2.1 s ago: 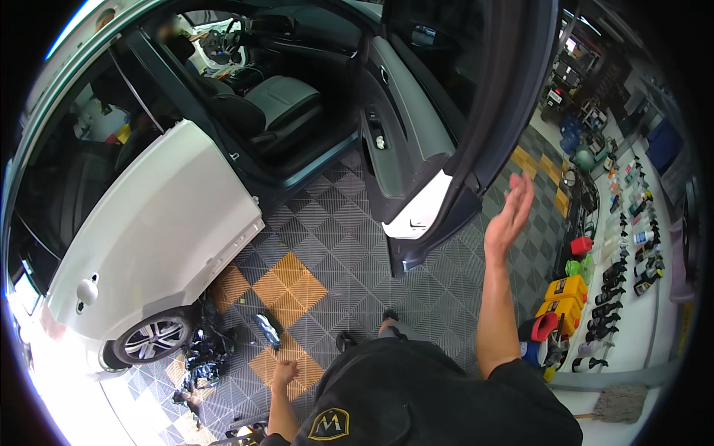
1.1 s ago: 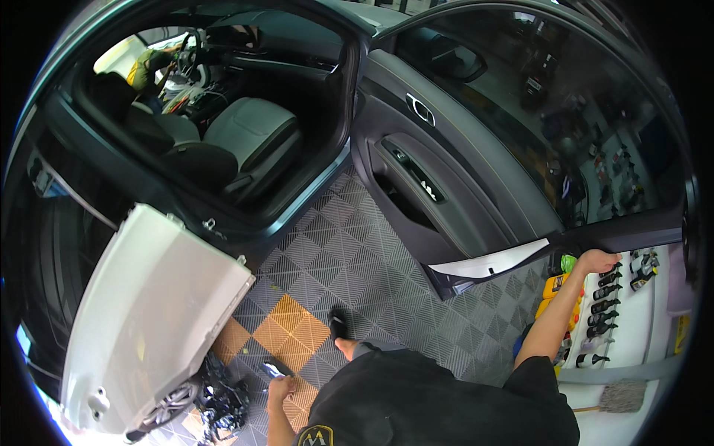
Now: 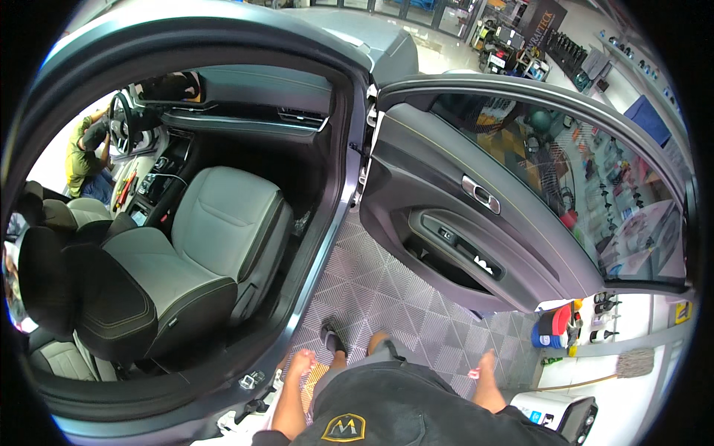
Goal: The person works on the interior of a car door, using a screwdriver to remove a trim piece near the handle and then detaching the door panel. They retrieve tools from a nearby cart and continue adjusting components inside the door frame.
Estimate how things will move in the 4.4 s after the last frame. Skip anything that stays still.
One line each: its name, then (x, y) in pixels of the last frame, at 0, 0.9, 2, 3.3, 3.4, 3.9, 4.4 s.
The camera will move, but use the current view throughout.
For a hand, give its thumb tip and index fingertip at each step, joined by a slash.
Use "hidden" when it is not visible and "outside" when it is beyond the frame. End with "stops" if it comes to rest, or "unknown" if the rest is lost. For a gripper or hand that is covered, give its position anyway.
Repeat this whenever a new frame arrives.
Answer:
left hand: (312, 352)/(313, 357) (394, 163)/(393, 152) (236, 124)/(214, 84) (455, 282)/(449, 270) (458, 229)/(441, 218) (463, 197)/(451, 192) (440, 196)/(437, 191)
right hand: (491, 350)/(483, 358) (422, 281)/(420, 287) (398, 348)/(401, 352) (476, 365)/(471, 365) (477, 369)/(471, 368) (442, 411)/(437, 414) (395, 440)/(391, 436)

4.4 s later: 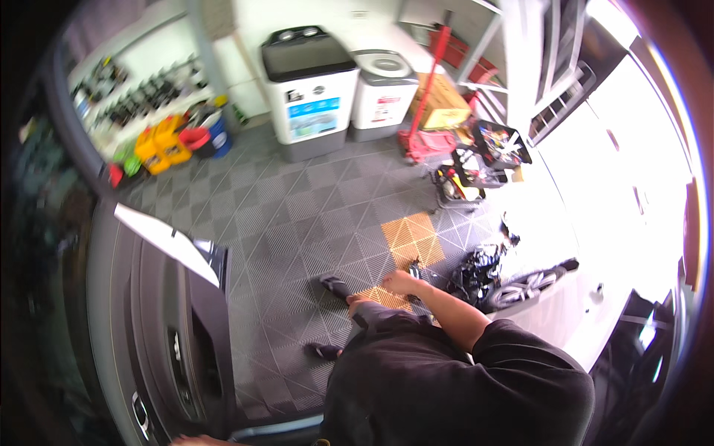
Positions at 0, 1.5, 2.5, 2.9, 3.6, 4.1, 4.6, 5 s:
black rolling tool cart: (491, 156) (493, 149) (368, 229) (348, 243) (343, 266) (336, 274) stops
small translucent yellow box: hidden (342, 228) (342, 228) (342, 228) (342, 228) (342, 228) (342, 228) (323, 252)
left hand: (173, 437)/(171, 437) (363, 308)/(361, 310) (340, 394)/(340, 393) (330, 418)/(330, 418) (253, 428)/(255, 426) (262, 414)/(264, 413) (275, 412)/(274, 410) (269, 441)/(270, 441)
right hand: (383, 283)/(382, 285) (441, 184)/(442, 177) (329, 298)/(322, 278) (314, 313)/(308, 292) (290, 310)/(297, 290) (329, 348)/(324, 341) (350, 253)/(353, 246) (329, 261)/(328, 256)

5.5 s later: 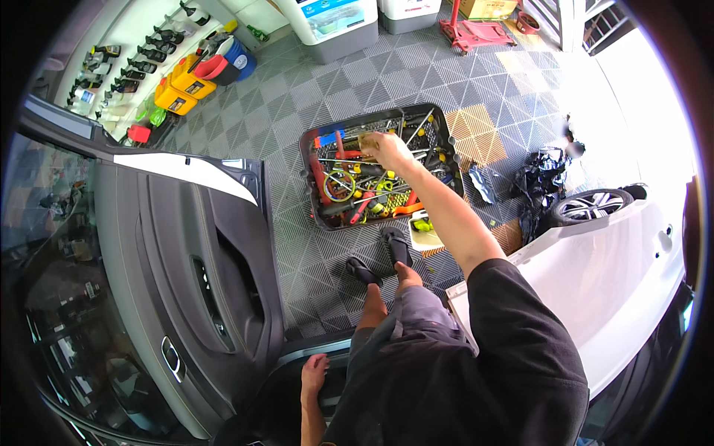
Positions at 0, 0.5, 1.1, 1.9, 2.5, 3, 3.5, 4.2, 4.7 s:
red and black handled screwdriver: (361, 207) (361, 207) (361, 207) (374, 200) stops
orange-red handled screwdriver: (349, 155) (349, 155) (349, 155) (349, 155) (349, 155) (349, 155) (375, 164) (419, 147) (421, 163)
left hand: (323, 358)/(325, 356) (315, 356)/(316, 354) (304, 344)/(305, 341) (285, 355)/(287, 353) (316, 361)/(318, 362) (322, 358)/(324, 356) (322, 364)/(325, 363) (322, 338)/(320, 334) (304, 365)/(306, 364)
right hand: (367, 148)/(369, 137) (399, 127)/(403, 133) (407, 188)/(405, 183) (366, 213)/(372, 205) (386, 173)/(382, 166) (366, 162)/(367, 156) (382, 168)/(395, 164) (419, 142)/(414, 141) (414, 163)/(416, 151)

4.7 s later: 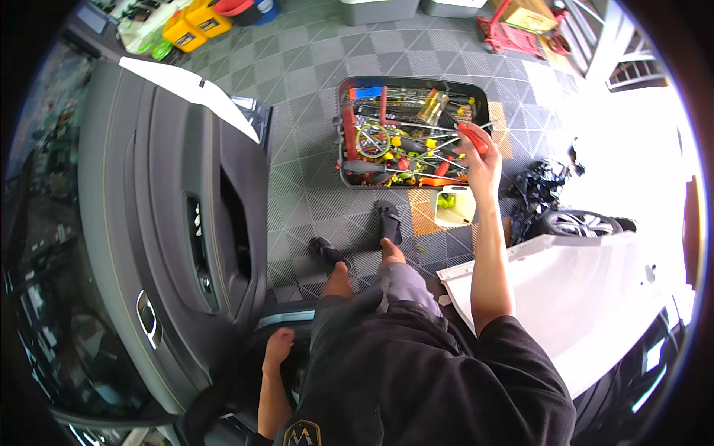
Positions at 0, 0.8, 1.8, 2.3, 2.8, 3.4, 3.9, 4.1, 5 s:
black rolling tool cart: (413, 134) (413, 134) (412, 136) (413, 137) (413, 138) (407, 113) (400, 112) (460, 101) hidden
orange-red handled screwdriver: (473, 138) (418, 137) (400, 117) (400, 117) (400, 117) (400, 117) hidden hidden hidden
left hand: (291, 333)/(292, 332) (306, 276)/(307, 274) (350, 187)/(344, 187) (350, 180)/(347, 185) (348, 185)/(349, 176) (321, 132)/(324, 135) (314, 130)/(293, 136) (382, 104)/(370, 91) (570, 44)/(567, 44)
right hand: (465, 137)/(466, 126) (411, 155)/(419, 138) (593, 227)/(612, 191) (622, 251)/(652, 204) unknown

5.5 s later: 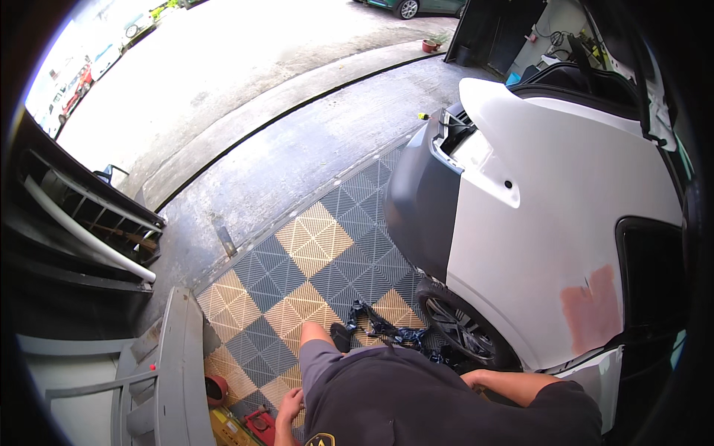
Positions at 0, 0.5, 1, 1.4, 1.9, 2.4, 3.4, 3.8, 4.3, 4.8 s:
left hand: (303, 393)/(305, 393) (234, 248)/(233, 252) (308, 90)/(308, 94) (354, 103)/(351, 107) (427, 56)/(425, 58) (448, 61)/(446, 64) (535, 87)/(535, 89) (542, 94)/(541, 95) (576, 119)/(575, 118) (597, 148)/(596, 149)
right hand: (451, 403)/(439, 399) (388, 288)/(382, 289) (358, 187)/(354, 193) (384, 138)/(379, 144) (488, 104)/(487, 106) (517, 110)/(515, 115) (526, 100)/(525, 99) (581, 126)/(579, 128) (570, 133)/(568, 133) (594, 159)/(593, 160)

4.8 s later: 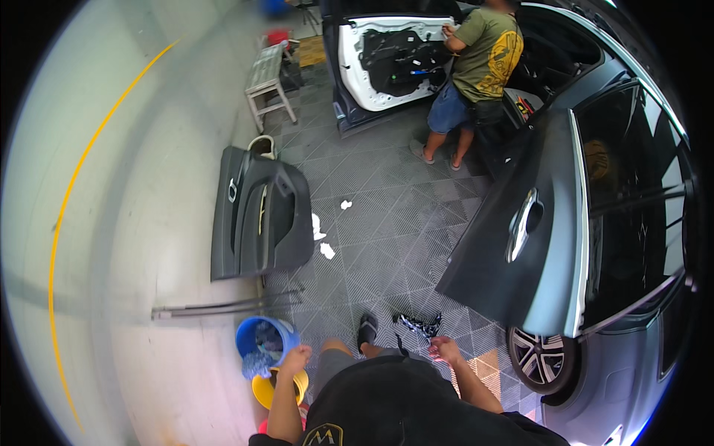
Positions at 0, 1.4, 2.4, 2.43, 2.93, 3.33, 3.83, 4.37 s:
left hand: (307, 352)/(308, 352) (350, 165)/(352, 169) (402, 135)/(398, 141) (404, 135)/(401, 141) (408, 137)/(404, 144) (413, 150)/(411, 157) (394, 151)/(394, 158) (438, 66)/(433, 69)
right hand: (433, 344)/(430, 344) (462, 197)/(457, 201) (467, 174)/(463, 177) (467, 173)/(462, 176) (472, 174)/(468, 179) (477, 175)/(473, 178) (484, 154)/(480, 157) (517, 114)/(520, 116)

